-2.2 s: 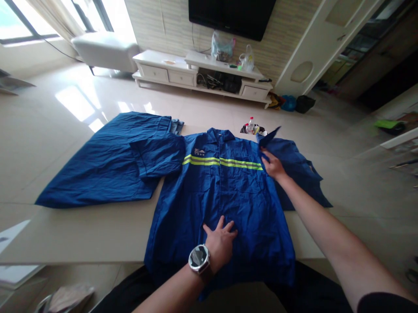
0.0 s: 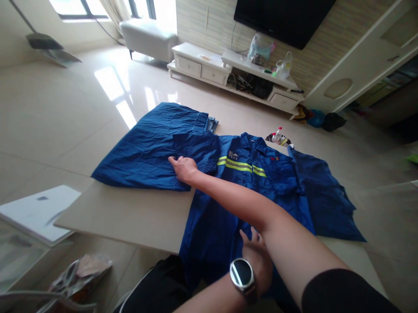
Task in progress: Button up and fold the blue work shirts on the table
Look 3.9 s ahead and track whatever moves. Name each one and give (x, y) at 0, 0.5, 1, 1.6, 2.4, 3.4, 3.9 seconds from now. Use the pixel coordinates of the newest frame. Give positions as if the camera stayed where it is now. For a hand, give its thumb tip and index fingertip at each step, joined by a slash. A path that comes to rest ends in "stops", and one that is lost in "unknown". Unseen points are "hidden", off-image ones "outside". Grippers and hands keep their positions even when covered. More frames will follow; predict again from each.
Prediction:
blue work shirt with yellow reflective stripe: (247, 213) (246, 213) (251, 214) (254, 212) (249, 214) (252, 210) (238, 205)
right hand: (178, 171)/(172, 161) (241, 169)/(246, 171) (238, 177)/(247, 175) (244, 168)/(246, 163) (236, 182)/(236, 176) (315, 254)/(311, 239) (316, 260)/(309, 244)

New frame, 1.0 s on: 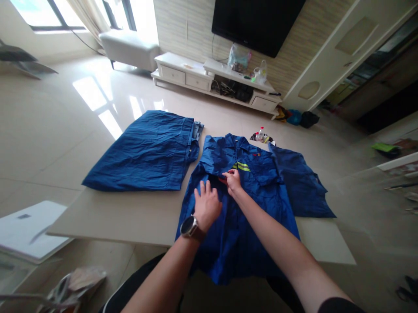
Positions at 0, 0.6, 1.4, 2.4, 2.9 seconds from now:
blue work shirt with yellow reflective stripe: (236, 203) (240, 202) (237, 205) (239, 201) (228, 200)
left hand: (221, 204)/(216, 192) (206, 185)/(204, 176) (196, 186)/(189, 173) (220, 171)/(222, 166) (210, 144)/(209, 142)
right hand: (224, 173)/(231, 170) (227, 164)/(230, 160) (223, 178)/(223, 173) (296, 233)/(292, 221) (297, 238)/(291, 225)

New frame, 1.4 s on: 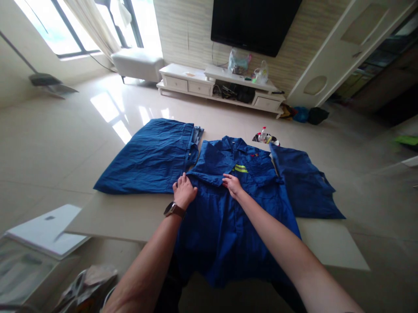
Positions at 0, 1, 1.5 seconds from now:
left hand: (194, 188)/(188, 175) (217, 173)/(220, 168) (209, 147)/(208, 145)
right hand: (221, 180)/(222, 175) (299, 235)/(294, 222) (301, 240)/(294, 227)

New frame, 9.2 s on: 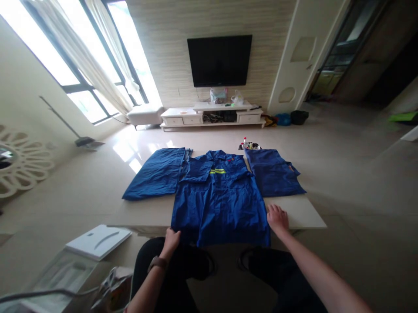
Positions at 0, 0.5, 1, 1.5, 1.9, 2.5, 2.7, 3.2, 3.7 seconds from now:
blue work shirt with yellow reflective stripe: (219, 194) (219, 196) (217, 205) (216, 239) (214, 211) (218, 197) (219, 199) (219, 204) (265, 197)
right hand: (270, 212)/(268, 208) (264, 236)/(268, 237) (273, 234)/(274, 230) (321, 258)/(311, 250) (295, 191)/(284, 189) (254, 185)/(258, 178) (263, 208)/(267, 208) (281, 204)/(281, 200) (362, 191)/(360, 187)

